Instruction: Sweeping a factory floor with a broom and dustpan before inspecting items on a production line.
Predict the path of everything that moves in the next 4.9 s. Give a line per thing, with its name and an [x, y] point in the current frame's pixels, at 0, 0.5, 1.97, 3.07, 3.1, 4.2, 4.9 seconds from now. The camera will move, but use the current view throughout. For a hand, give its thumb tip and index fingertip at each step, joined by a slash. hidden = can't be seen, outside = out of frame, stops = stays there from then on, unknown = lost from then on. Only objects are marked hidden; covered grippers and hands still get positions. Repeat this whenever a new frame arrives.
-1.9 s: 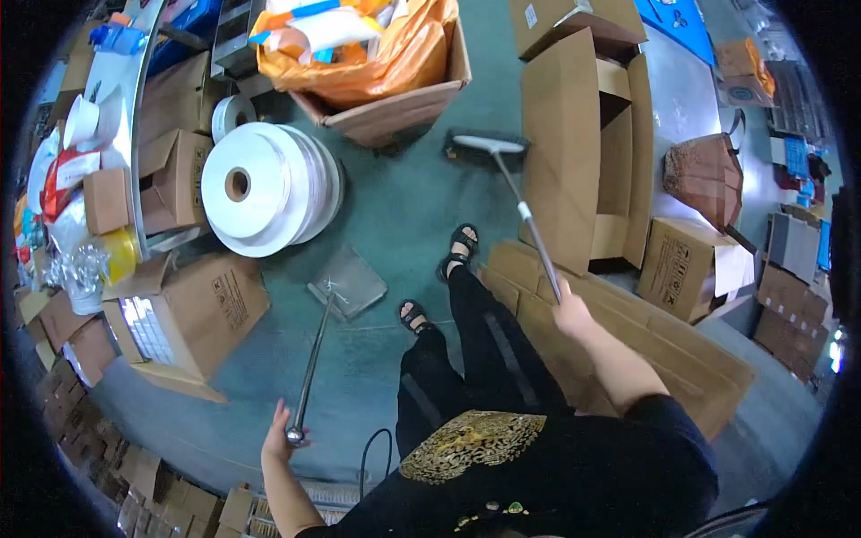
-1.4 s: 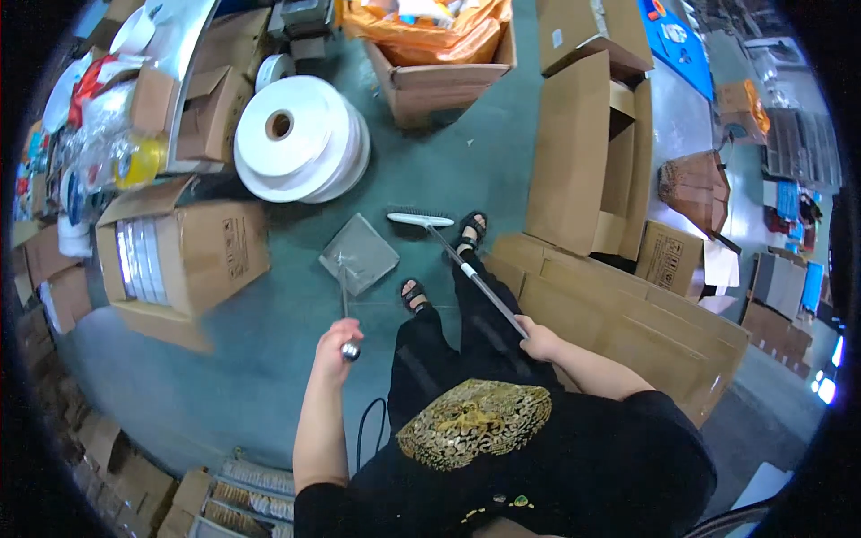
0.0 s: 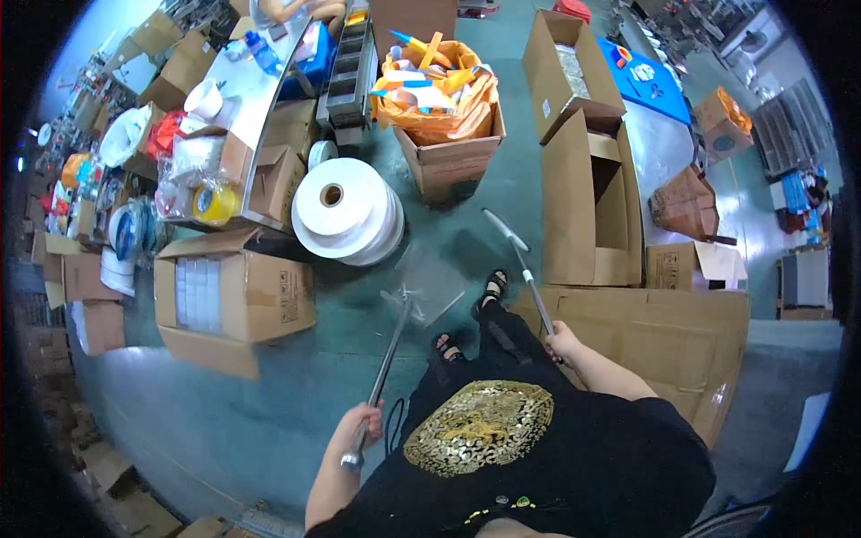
broom with metal handle: [519, 256] [534, 269] [538, 212] [502, 156] [501, 154] [375, 128] [413, 132]
long-handled metal dustpan: [412, 296] [342, 91] [381, 15] [371, 79] [375, 90] [435, 246] [437, 246]
left hand: [377, 408]/[383, 404] [331, 322]/[325, 288] [394, 241]/[395, 215] [435, 224]/[437, 191] [429, 227]/[434, 196] [447, 208]/[449, 209] [452, 193]/[453, 195]
right hand: [548, 341]/[548, 328] [539, 335]/[541, 329] [569, 288]/[567, 277] [577, 192]/[569, 188] [574, 189]/[567, 185] [430, 135]/[422, 131] [488, 119]/[472, 117]

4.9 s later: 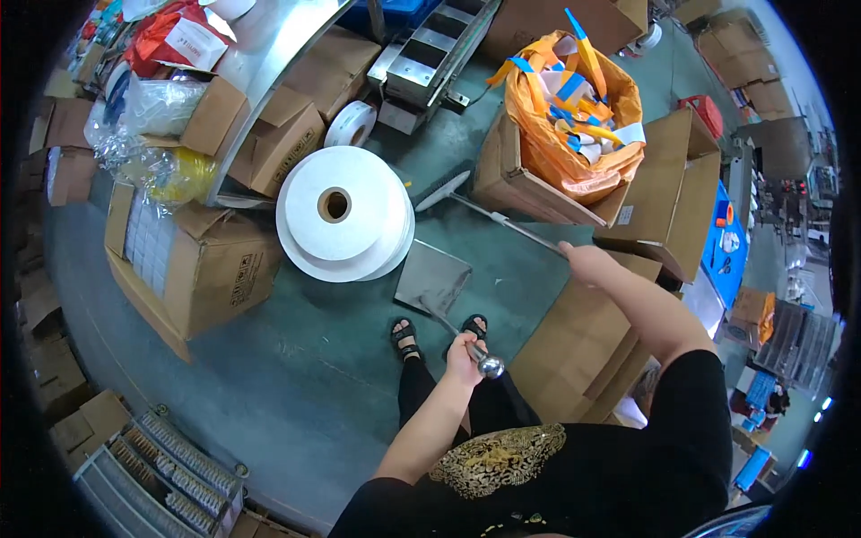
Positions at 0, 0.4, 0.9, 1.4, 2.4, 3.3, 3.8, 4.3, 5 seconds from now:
broom with metal handle: [479, 208] [435, 163] [421, 150] [477, 216] [484, 271] [456, 184] [486, 317] [557, 329] [502, 379]
long-handled metal dustpan: [428, 296] [417, 286] [415, 279] [421, 289] [429, 299] [438, 316] [432, 328] [435, 344] [409, 376]
left hand: [475, 336]/[475, 340] [469, 340]/[471, 346] [467, 341]/[473, 341] [472, 337]/[471, 342] [478, 329]/[479, 332] [441, 366]/[448, 366] [442, 366]/[445, 370] [427, 384]/[434, 384] [413, 409]/[406, 416]
right hand: [577, 269]/[562, 246] [468, 244]/[473, 226] [477, 213]/[470, 196] [581, 288]/[562, 261] [576, 328]/[559, 302] [512, 260]/[503, 236] [545, 394]/[539, 369] [552, 434]/[561, 412] [514, 473]/[518, 454]

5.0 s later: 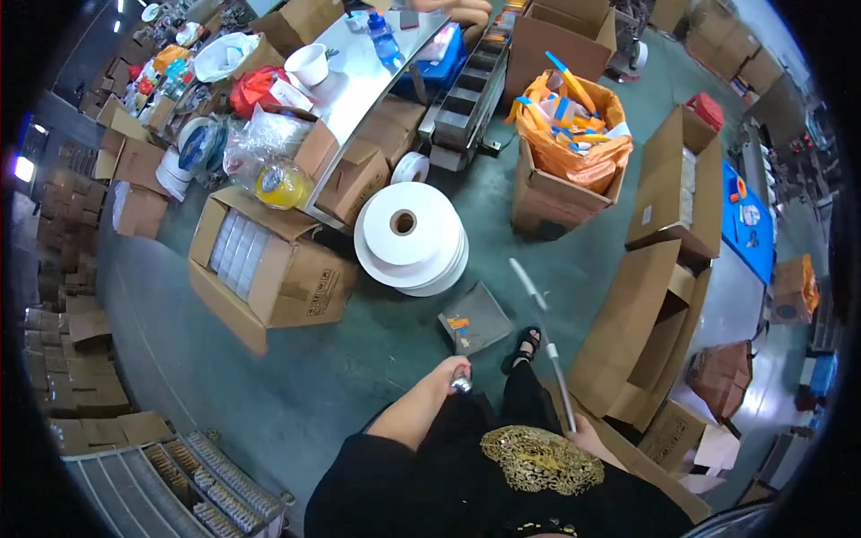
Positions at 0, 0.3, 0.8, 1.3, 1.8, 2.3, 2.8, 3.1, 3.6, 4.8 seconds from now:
broom with metal handle: [546, 336] [594, 348] [563, 354] [583, 334] [594, 329] [561, 359] [484, 463] [445, 505] [434, 516] [482, 490]
long-handled metal dustpan: [465, 330] [524, 321] [647, 99] [644, 130] [698, 69] [693, 291] [568, 462] [532, 480] [506, 460] [486, 460]
left hand: [470, 362]/[464, 368] [430, 399]/[447, 396] [514, 267]/[515, 240] [556, 254]/[553, 214] [557, 254]/[548, 198] [345, 320]/[407, 313] [468, 389]/[467, 391] [497, 426]/[489, 425] [477, 430]/[472, 429] [545, 387]/[527, 386]
right hand: [568, 431]/[571, 414] [574, 421]/[576, 415] [556, 422]/[557, 419] [579, 410]/[579, 405] [593, 399]/[594, 398] [518, 418]/[520, 417] [440, 511]/[446, 497] outside/[416, 534] outside [545, 537]/[549, 517]

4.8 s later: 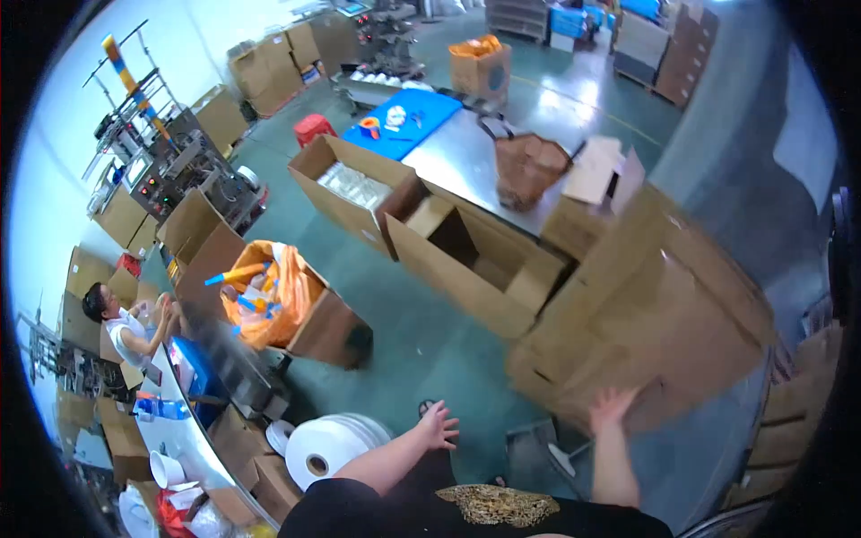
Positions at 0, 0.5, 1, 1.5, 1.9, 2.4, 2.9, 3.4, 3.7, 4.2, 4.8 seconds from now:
left hand: [456, 401]/[461, 410] [365, 242]/[363, 198] unknown
right hand: [637, 389]/[617, 382] [393, 193]/[359, 207] unknown

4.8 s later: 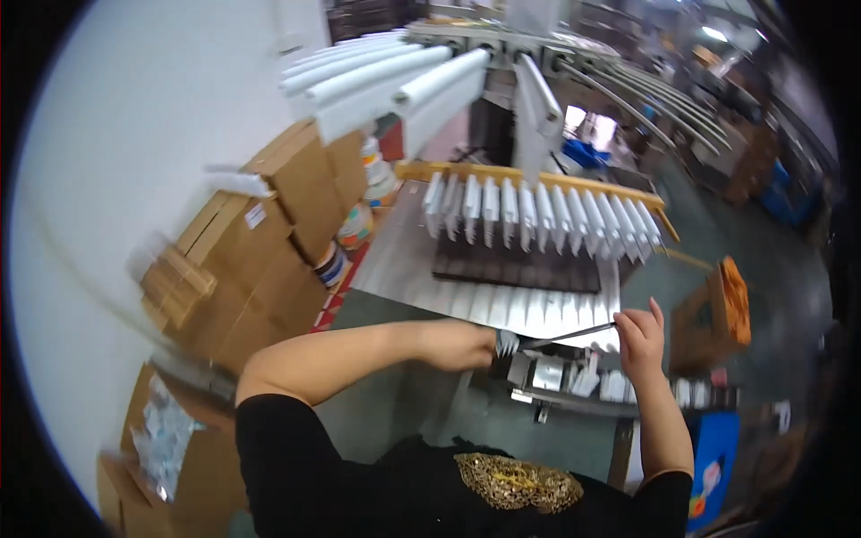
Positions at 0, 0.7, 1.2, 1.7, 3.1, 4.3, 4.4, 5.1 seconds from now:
long metal transfer rod: [558, 338] [546, 361] [387, 296] [398, 276] [481, 294] [656, 389] [659, 387] [671, 497]
bunch of white paper sachets: [433, 204] [433, 204] [451, 206] [426, 297] [469, 304] [641, 392] [647, 393] [647, 504]
left hand: [490, 357]/[487, 356] [502, 427]/[529, 424] [435, 185]/[445, 179] [430, 225]/[448, 226] [466, 221]/[473, 221] [528, 411]/[536, 414] [539, 423]/[547, 424] [672, 347]/[705, 339]
right hand: [624, 326]/[623, 318] [466, 471]/[489, 462] [400, 406]/[380, 375] [412, 374]/[399, 350] [479, 407]/[480, 394] [612, 457]/[604, 454] [592, 457]/[585, 453] outside

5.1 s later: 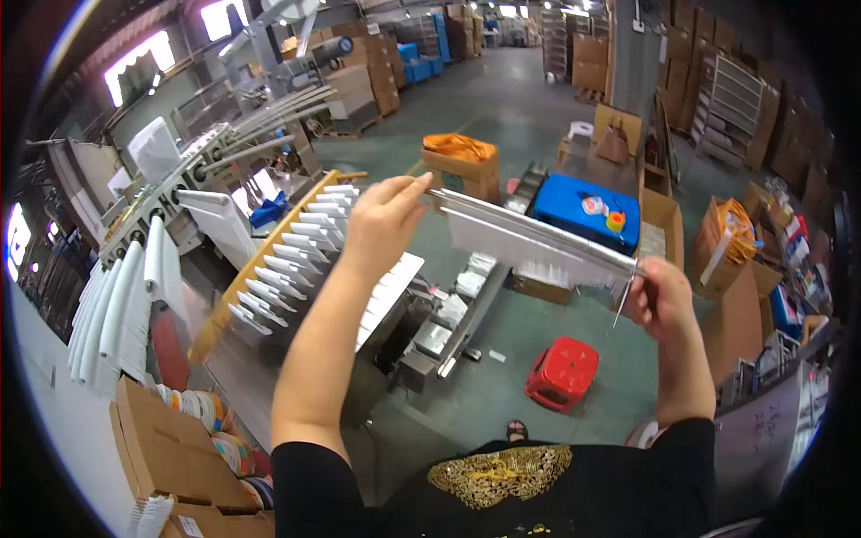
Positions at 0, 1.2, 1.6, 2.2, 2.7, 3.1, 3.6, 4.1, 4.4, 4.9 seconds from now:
long metal transfer rod: [535, 226] [409, 109] [393, 113] [296, 131] [259, 155] [274, 142] [561, 230] [547, 328] [535, 329] [522, 325]
bunch of white paper sachets: [533, 246] [392, 143] [377, 156] [275, 165] [243, 175] [257, 172] hidden hidden hidden hidden
left hand: [419, 208]/[423, 179] [305, 157]/[304, 119] [312, 223]/[273, 192] [327, 349]/[316, 331] [331, 355]/[322, 341] [328, 361]/[322, 346] [460, 362]/[456, 354] [469, 312]/[455, 306] [476, 306]/[459, 305] [455, 328]/[448, 325]
right hand: [650, 260]/[642, 283] [580, 97]/[553, 95] [532, 81]/[506, 87] [383, 99]/[372, 109] [326, 122]/[321, 139] [332, 130]/[330, 144] [622, 225]/[616, 231] [579, 294]/[577, 300] [565, 298]/[563, 303] [553, 291]/[551, 297]

